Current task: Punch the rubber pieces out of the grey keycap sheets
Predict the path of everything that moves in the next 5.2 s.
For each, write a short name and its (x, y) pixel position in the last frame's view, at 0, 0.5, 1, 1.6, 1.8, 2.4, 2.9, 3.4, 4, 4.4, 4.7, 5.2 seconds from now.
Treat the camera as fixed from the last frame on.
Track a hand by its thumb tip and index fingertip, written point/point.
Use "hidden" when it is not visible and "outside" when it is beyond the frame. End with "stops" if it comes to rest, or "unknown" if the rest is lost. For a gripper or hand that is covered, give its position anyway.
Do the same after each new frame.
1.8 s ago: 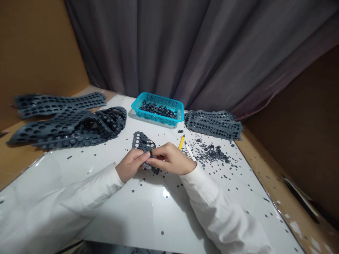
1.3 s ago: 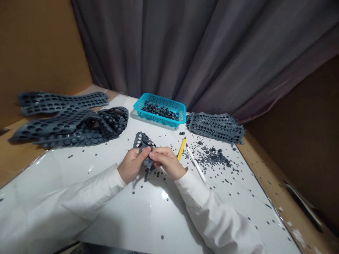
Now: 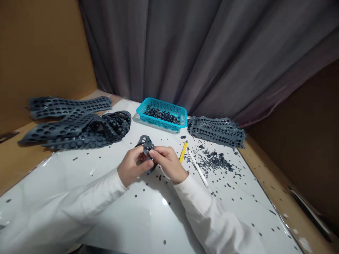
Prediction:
small grey perforated rubber sheet: (148, 150) (146, 162) (149, 176) (154, 162) (153, 166) (151, 170) (149, 164) (150, 157) (150, 172) (147, 165) (142, 160) (141, 159)
left hand: (153, 157)/(150, 161) (151, 161)/(144, 173) (149, 159)/(148, 170) (149, 155)/(150, 160) (147, 160)/(146, 169) (148, 149)/(144, 163) (146, 151)/(143, 165) (145, 153)/(146, 163) (150, 150)/(144, 165) (148, 139)/(145, 150) (139, 134)/(140, 141) unknown
right hand: (150, 151)/(157, 162) (153, 163)/(163, 169) (167, 146)/(172, 155) (162, 144)/(158, 145) (152, 164)/(152, 156) (150, 154)/(154, 158) (153, 144)/(153, 151) (154, 141)/(154, 148) (147, 161)/(152, 157) (150, 142)/(152, 151) (146, 135)/(147, 141) (146, 135)/(146, 142)

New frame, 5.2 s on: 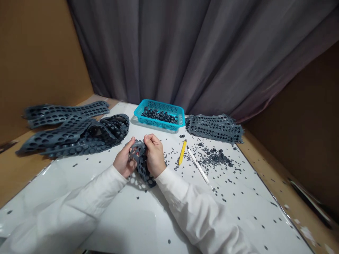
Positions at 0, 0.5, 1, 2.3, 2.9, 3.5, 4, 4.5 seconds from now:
small grey perforated rubber sheet: (141, 162) (148, 166) (147, 168) (145, 166) (149, 168) (146, 175) (148, 175) hidden
right hand: (145, 137)/(145, 144) (166, 107)/(166, 110) (142, 143)/(150, 145) (171, 136)/(168, 144) (166, 138)/(157, 144) (150, 162)/(153, 166) (155, 153)/(160, 164) (173, 137)/(176, 151)

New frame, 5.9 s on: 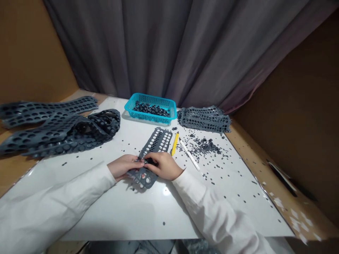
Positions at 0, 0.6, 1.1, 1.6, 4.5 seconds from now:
right hand: (146, 165)/(144, 160) (147, 165)/(155, 162) (149, 154)/(152, 163) (157, 148)/(162, 157) (176, 104)/(173, 113)

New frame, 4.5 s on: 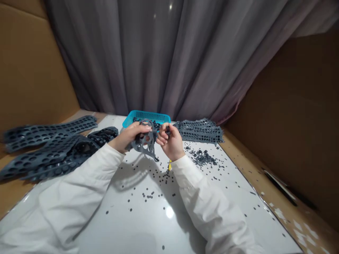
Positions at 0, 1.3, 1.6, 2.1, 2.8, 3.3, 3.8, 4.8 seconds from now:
small grey perforated rubber sheet: hidden (135, 149) (135, 151) (136, 146) (135, 147) (139, 150) (147, 144) (141, 187)
small black rubber keycap: (167, 131) (155, 124) (156, 123) (158, 118) (158, 127) (160, 139) (172, 153) hidden
right hand: (168, 123)/(166, 130) (161, 116)/(154, 133) (158, 112)/(156, 134) (156, 110)/(156, 117) (150, 115)/(150, 119) (161, 135)/(156, 148) (172, 149)/(168, 164) (140, 187)/(144, 182)

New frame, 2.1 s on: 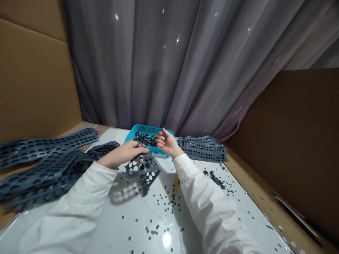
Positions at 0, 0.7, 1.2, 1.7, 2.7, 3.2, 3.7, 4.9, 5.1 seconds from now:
small grey perforated rubber sheet: (143, 169) (143, 170) (145, 174) (155, 168) (145, 219) (146, 210) (145, 212) (147, 210) (147, 209)
small black rubber keycap: (164, 135) (167, 148) (172, 165) (186, 182) hidden hidden hidden hidden hidden
left hand: (152, 151)/(146, 155) (153, 150)/(147, 158) (158, 156)/(152, 163) (156, 160)/(154, 161) (149, 208)/(147, 218) (153, 195)/(151, 203) (153, 195)/(147, 202) (151, 204)/(151, 217) (154, 205)/(152, 220)
right hand: (162, 127)/(162, 134) (156, 131)/(155, 135) (174, 160)/(169, 176) (187, 177)/(183, 198) (144, 220)/(148, 213) (153, 198)/(155, 209) (155, 198)/(157, 208) (150, 213)/(158, 214) (152, 212)/(158, 221)

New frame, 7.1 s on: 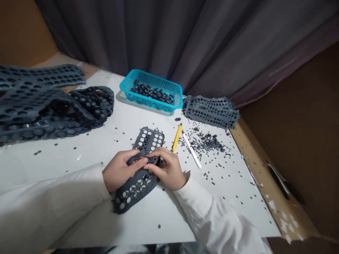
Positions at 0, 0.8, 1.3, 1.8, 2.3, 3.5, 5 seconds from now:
small grey perforated rubber sheet: (141, 171) (142, 170) (141, 167) (142, 168) (142, 169) (151, 172) (168, 108)
left hand: (148, 158)/(143, 164) (149, 156)/(145, 158) (147, 157)/(150, 156) (150, 161)/(147, 165) (149, 150)/(152, 152) (151, 157)/(145, 164) (167, 40)/(159, 65)
right hand: (145, 167)/(148, 158) (151, 157)/(153, 159) (159, 151)/(154, 150) (148, 167)/(156, 173) (157, 149)/(163, 160) (155, 155)/(160, 167) unknown

